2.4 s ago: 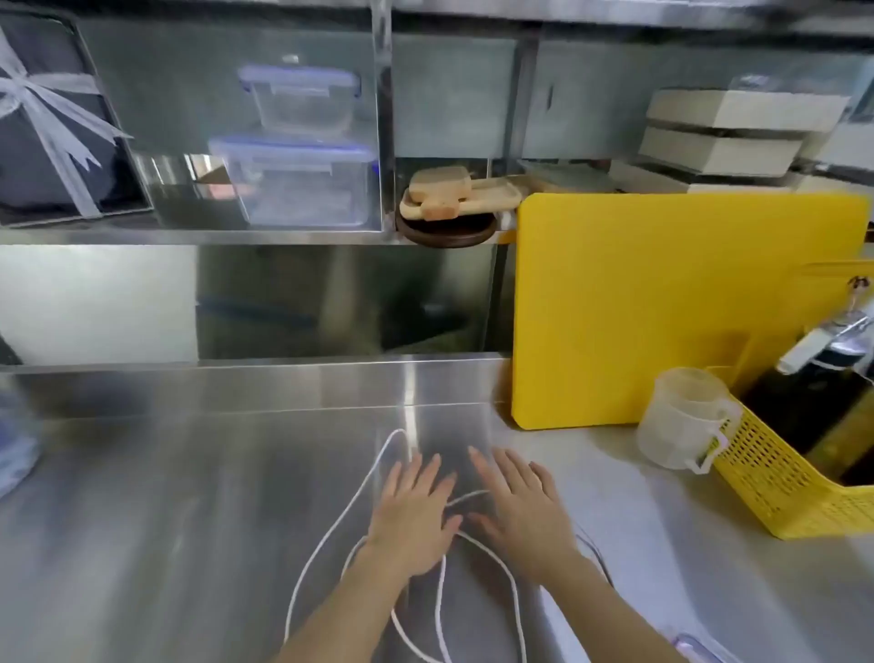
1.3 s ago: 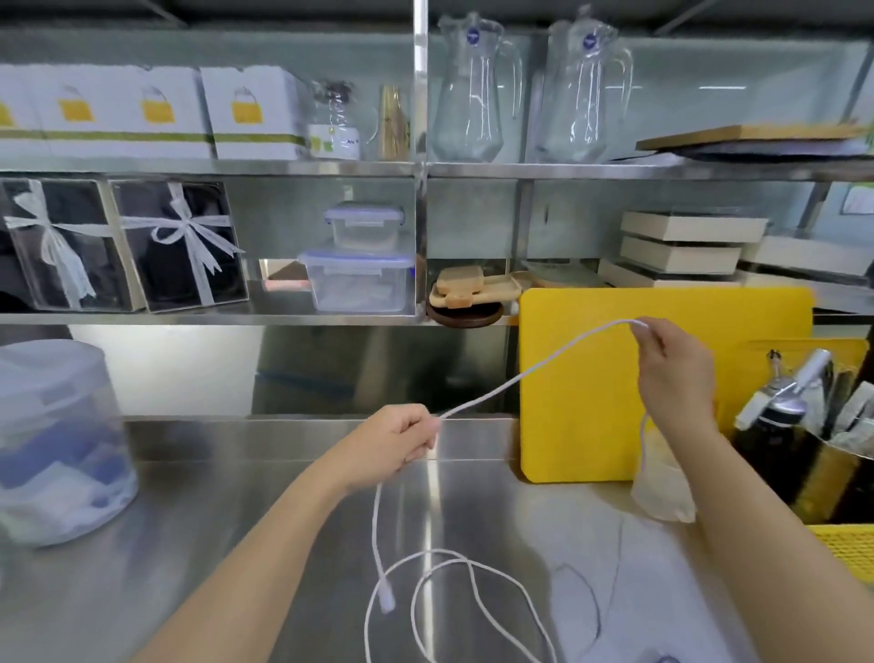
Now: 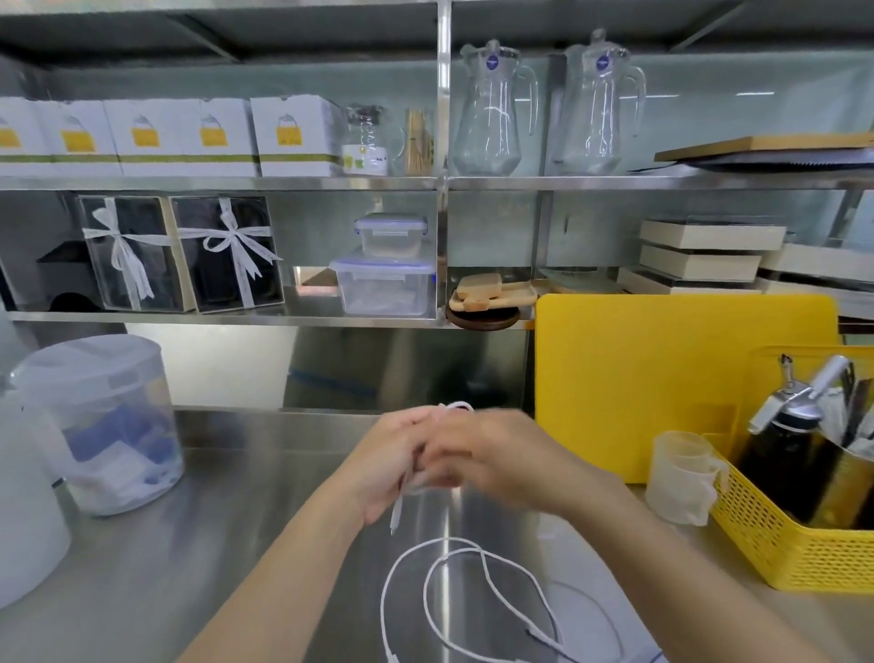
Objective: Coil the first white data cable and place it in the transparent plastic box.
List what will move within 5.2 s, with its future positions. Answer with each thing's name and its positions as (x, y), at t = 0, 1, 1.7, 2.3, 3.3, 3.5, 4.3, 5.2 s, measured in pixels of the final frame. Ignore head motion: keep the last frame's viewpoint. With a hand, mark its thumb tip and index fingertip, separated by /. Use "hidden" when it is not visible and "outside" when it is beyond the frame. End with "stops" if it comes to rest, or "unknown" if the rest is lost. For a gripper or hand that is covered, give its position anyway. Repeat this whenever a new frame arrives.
white data cable: (430, 444) (371, 410) (417, 426) (434, 473) (453, 460) (461, 464) (433, 460) (494, 507)
left hand: (448, 418)/(478, 429) (328, 350)/(361, 364) (396, 382)/(406, 406) (455, 430)/(452, 472) (429, 420)/(446, 443) (441, 426)/(458, 448) (407, 417)/(411, 439) (470, 504)/(476, 513)
right hand: (429, 454)/(419, 462) (502, 462)/(468, 437) (528, 397)/(512, 398) (454, 446)/(463, 454) (505, 404)/(502, 423) (484, 433)/(485, 446) (502, 490)/(496, 513) (511, 479)/(521, 499)

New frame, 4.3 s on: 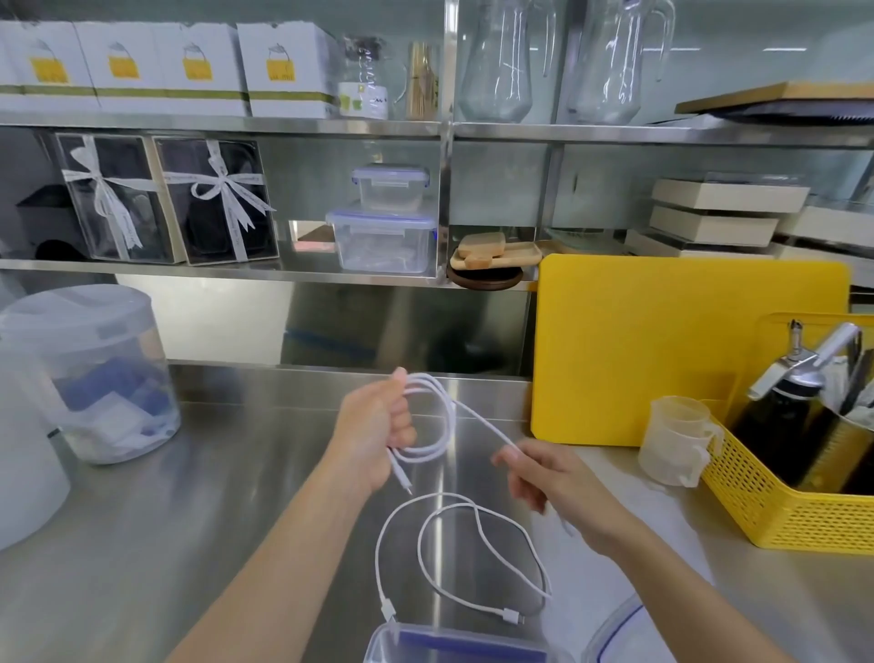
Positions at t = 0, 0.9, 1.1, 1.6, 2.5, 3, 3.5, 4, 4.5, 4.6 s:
white data cable: (430, 417) (491, 464) (497, 471) (483, 483) (486, 495) (496, 520) (501, 533) (519, 544) (536, 584) (535, 579)
left hand: (404, 373)/(407, 394) (466, 460)/(472, 469) (484, 452)/(483, 470) (464, 456)/(459, 452) (459, 498)/(469, 486) (474, 490)/(473, 479) (486, 491)/(493, 495) (495, 517)/(505, 520) (496, 547)/(502, 528) (499, 537)/(510, 537)
right hand: (499, 448)/(492, 469) (508, 437)/(517, 457) (505, 444)/(515, 465) (494, 464)/(498, 481) (512, 510)/(498, 492) (520, 504)/(510, 507) (502, 496)/(507, 507) (533, 471)/(535, 500) (516, 529)/(513, 562) (513, 519)/(511, 547)

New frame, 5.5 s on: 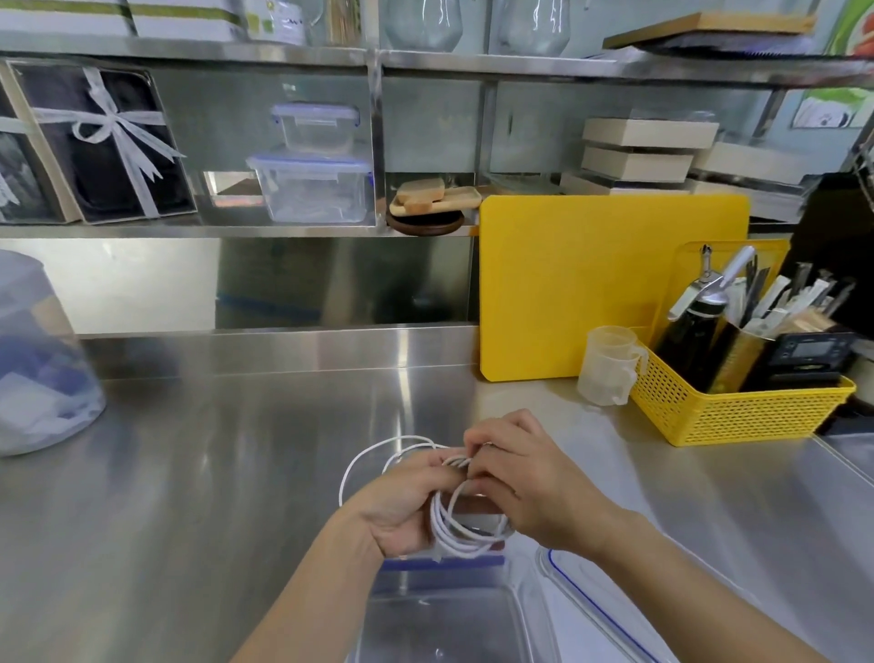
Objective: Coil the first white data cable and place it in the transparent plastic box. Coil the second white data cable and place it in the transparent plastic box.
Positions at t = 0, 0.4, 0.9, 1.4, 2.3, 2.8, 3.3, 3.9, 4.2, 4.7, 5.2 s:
white data cable: (464, 514) (460, 520) (417, 590) (415, 657) (404, 591) (404, 591) hidden hidden hidden hidden hidden
white data cable: (389, 462) (389, 462) (389, 462) (389, 462) (398, 461) (447, 393) (424, 348) (383, 402) (391, 391) (390, 382) (322, 356)
left hand: (489, 491)/(508, 473) (468, 478)/(475, 493) (413, 574)/(405, 552) (383, 600)/(397, 572) (441, 461)/(452, 439) (409, 381)/(414, 394) (355, 355)/(366, 358) (396, 371)/(418, 380) (388, 369)/(406, 386) (393, 404)/(387, 434) (287, 327)/(301, 342)
right hand: (461, 470)/(470, 476) (462, 459)/(467, 469) (442, 555)/(429, 528) (430, 592)/(421, 586) (455, 462)/(450, 471) (489, 394)/(488, 360) (511, 361)/(508, 339) (401, 408)/(392, 414) (412, 343)/(431, 352) (485, 304)/(478, 307) (452, 395)/(446, 397)

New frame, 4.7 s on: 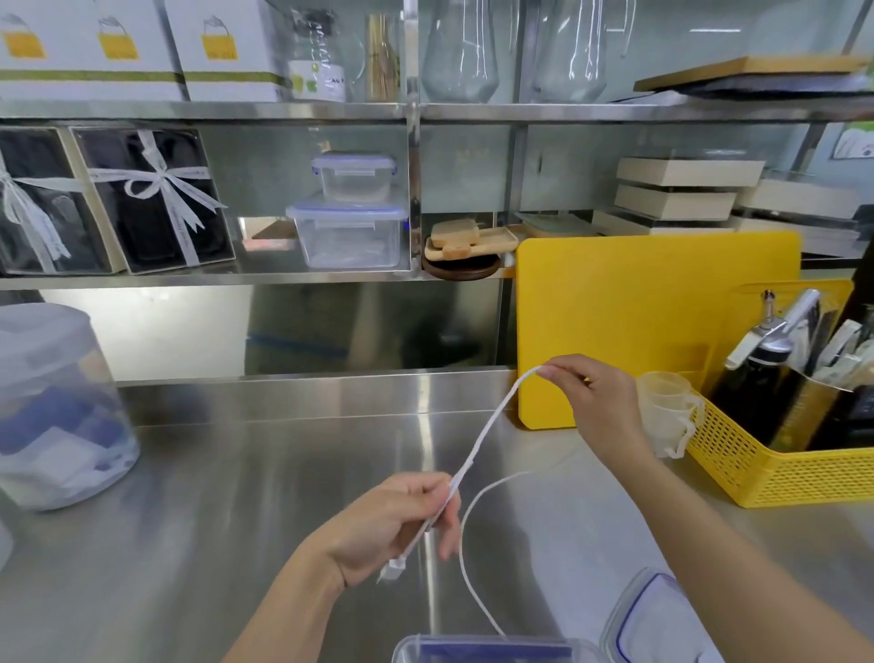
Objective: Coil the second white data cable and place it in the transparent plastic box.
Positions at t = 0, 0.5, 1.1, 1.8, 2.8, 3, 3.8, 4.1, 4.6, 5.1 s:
white data cable: (462, 472) (383, 435) (432, 498) (399, 500) (422, 476) (426, 472) (448, 493) (468, 497) (445, 491) (478, 513)
left hand: (453, 483)/(450, 520) (337, 394)/(355, 414) (437, 458)/(421, 494) (414, 427)/(421, 466) (404, 429)/(409, 445) (406, 428)/(410, 449) (419, 446)/(409, 472) (439, 444)/(431, 470) (426, 443)/(417, 459) (430, 499)/(433, 520)
right hand: (541, 364)/(533, 366) (506, 460)/(499, 462) (440, 444)/(447, 449) (431, 509)/(425, 514) (482, 469)/(483, 485) (487, 434)/(487, 466) (460, 462)/(469, 462) (467, 501)/(453, 457) (491, 471)/(480, 496) (487, 454)/(485, 485)

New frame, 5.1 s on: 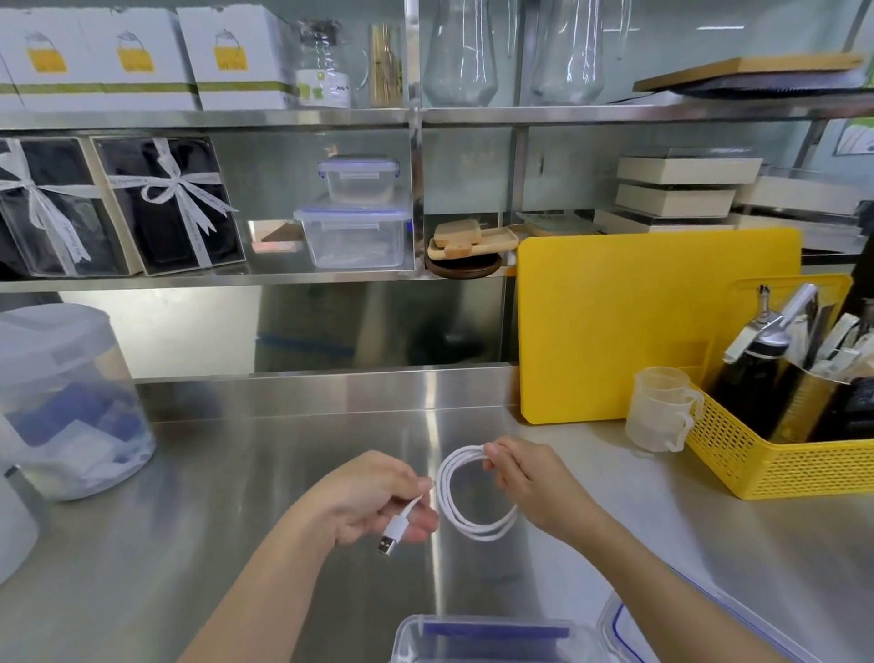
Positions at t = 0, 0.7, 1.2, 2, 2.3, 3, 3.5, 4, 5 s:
white data cable: (474, 493) (476, 505) (452, 480) (480, 537) (483, 540) (479, 535) (509, 612) outside outside
left hand: (430, 484)/(433, 502) (453, 473)/(441, 472) (429, 491)/(439, 481) (467, 498)/(470, 504) (469, 499)/(470, 517) (468, 496)/(487, 514) (492, 584)/(479, 578) (522, 658)/(533, 651) (586, 558)/(571, 534)
right hand: (484, 441)/(483, 470) (484, 459)/(478, 474) (465, 480)/(460, 487) (483, 523)/(479, 509) (489, 520)/(477, 487) (483, 487)/(494, 503) (501, 567)/(505, 536) (556, 662)/(547, 629) (619, 594)/(615, 564)

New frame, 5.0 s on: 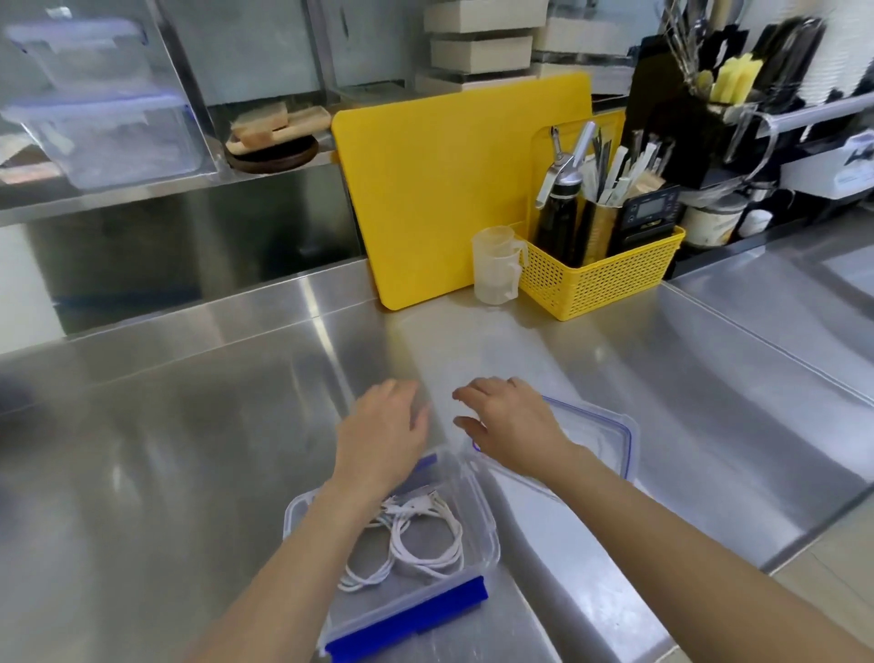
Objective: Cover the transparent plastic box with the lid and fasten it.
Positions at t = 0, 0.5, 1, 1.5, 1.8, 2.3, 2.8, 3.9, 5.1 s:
clear lid with blue rim: (574, 440) (551, 443) (521, 367) (400, 465) (383, 530) stops
left hand: (428, 395)/(417, 384) (513, 423)/(463, 398) (454, 334)/(485, 348) (332, 432)/(308, 404) (319, 524)/(288, 473) (311, 511)/(303, 525) (300, 524)/(289, 577) (329, 504)/(337, 497) (427, 603)/(407, 575)
right hand: (460, 414)/(457, 394) (588, 447)/(632, 440) (603, 363)/(602, 370) (452, 437)/(468, 378) (424, 493)/(442, 423) (420, 477)/(446, 423) (425, 471)/(432, 450) (425, 467)/(415, 464) (388, 459)/(388, 451)

